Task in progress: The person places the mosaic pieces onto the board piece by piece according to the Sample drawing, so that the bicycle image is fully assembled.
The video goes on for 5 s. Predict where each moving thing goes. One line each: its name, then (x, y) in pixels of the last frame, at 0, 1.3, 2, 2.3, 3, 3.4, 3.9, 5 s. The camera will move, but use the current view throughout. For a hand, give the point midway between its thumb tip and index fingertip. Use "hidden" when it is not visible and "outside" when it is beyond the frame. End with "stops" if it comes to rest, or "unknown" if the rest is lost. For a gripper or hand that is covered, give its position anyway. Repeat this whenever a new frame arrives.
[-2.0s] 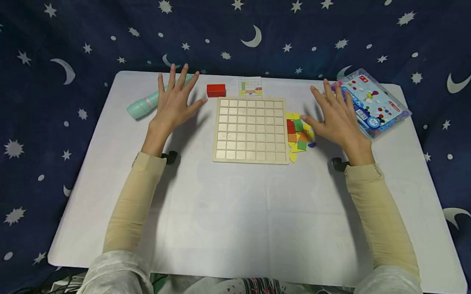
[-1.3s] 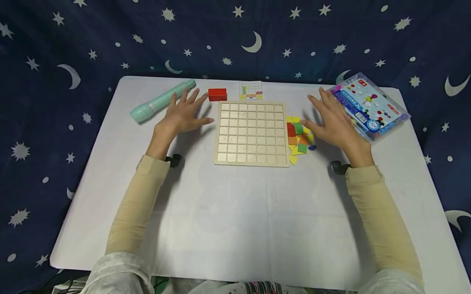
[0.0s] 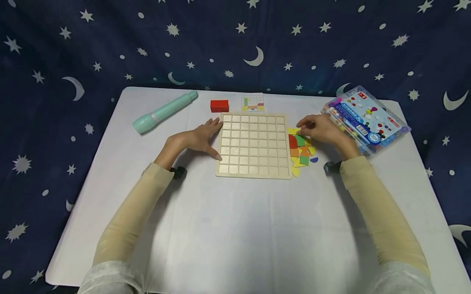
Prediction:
yellow mosaic piece: (297, 130) (300, 133) (278, 125) (265, 124) (246, 124) (243, 125) (244, 125) (243, 134)
right hand: (301, 129) (302, 134) (280, 123) (267, 120) (249, 122) (246, 123) (246, 124) (244, 133)

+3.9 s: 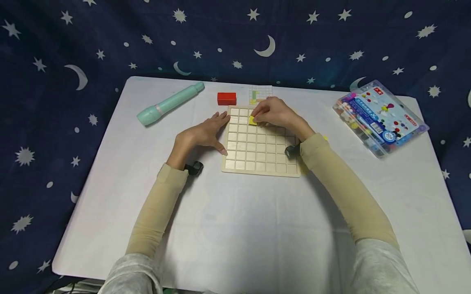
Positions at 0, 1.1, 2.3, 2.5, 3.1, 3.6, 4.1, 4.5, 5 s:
green square mosaic piece: (312, 140) (312, 140) (312, 140) (312, 140) (312, 139) (312, 137) (312, 136) (300, 131) (278, 128)
right hand: (254, 119) (252, 128) (293, 129) (302, 132) (313, 137) (313, 139) (312, 137) (301, 133) (278, 130)

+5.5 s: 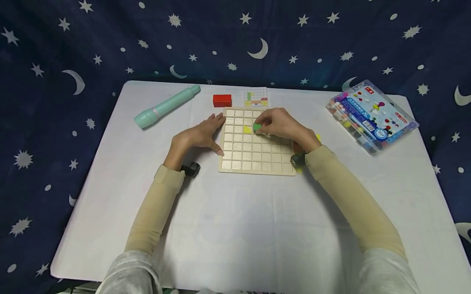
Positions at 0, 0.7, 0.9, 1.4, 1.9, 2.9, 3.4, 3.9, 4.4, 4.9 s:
green square mosaic piece: (257, 127) (245, 126) (243, 126) (239, 127) stops
right hand: (258, 128) (245, 126) (243, 127) (240, 128) (238, 130) (250, 128) (277, 132) (301, 134) (310, 137) (310, 137)

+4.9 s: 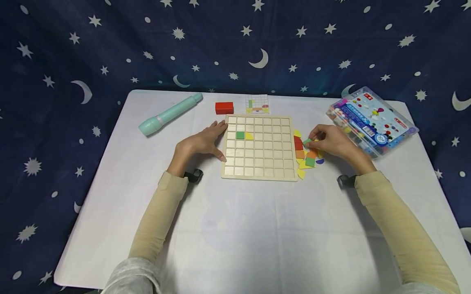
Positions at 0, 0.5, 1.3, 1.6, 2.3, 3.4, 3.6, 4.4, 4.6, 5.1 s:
green square mosaic piece: (307, 143) (306, 139) (274, 138) (264, 139) (246, 140) (239, 143) stops
right hand: (311, 143) (307, 135) (279, 135) (269, 135) (249, 140) (243, 144) (246, 143) (278, 146) (287, 148) (306, 155)

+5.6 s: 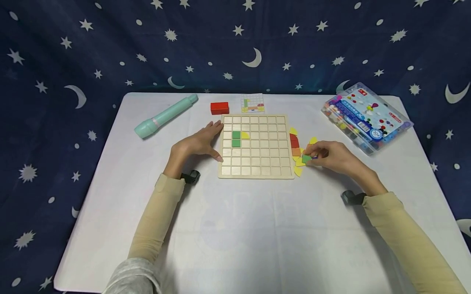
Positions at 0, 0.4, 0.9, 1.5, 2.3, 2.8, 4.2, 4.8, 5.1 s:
green square mosaic piece: (306, 158) (306, 159) (304, 158) (296, 158) (267, 149) (251, 148) (235, 151) stops
right hand: (309, 159) (310, 161) (309, 160) (299, 158) (271, 146) (255, 147) (238, 151) (241, 149) (245, 146)

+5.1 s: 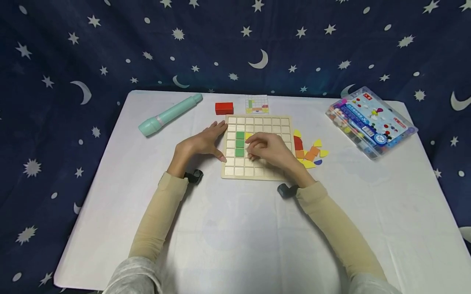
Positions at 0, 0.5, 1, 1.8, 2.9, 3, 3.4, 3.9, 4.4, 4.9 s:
yellow mosaic piece: (297, 133) hidden hidden (297, 133) (297, 132) (297, 133) (297, 133) (293, 136) (276, 140) (262, 147)
right hand: (250, 147) (267, 138) (287, 133) (303, 133) (299, 133) (299, 133) (300, 134) (295, 135) (278, 140) (263, 146)

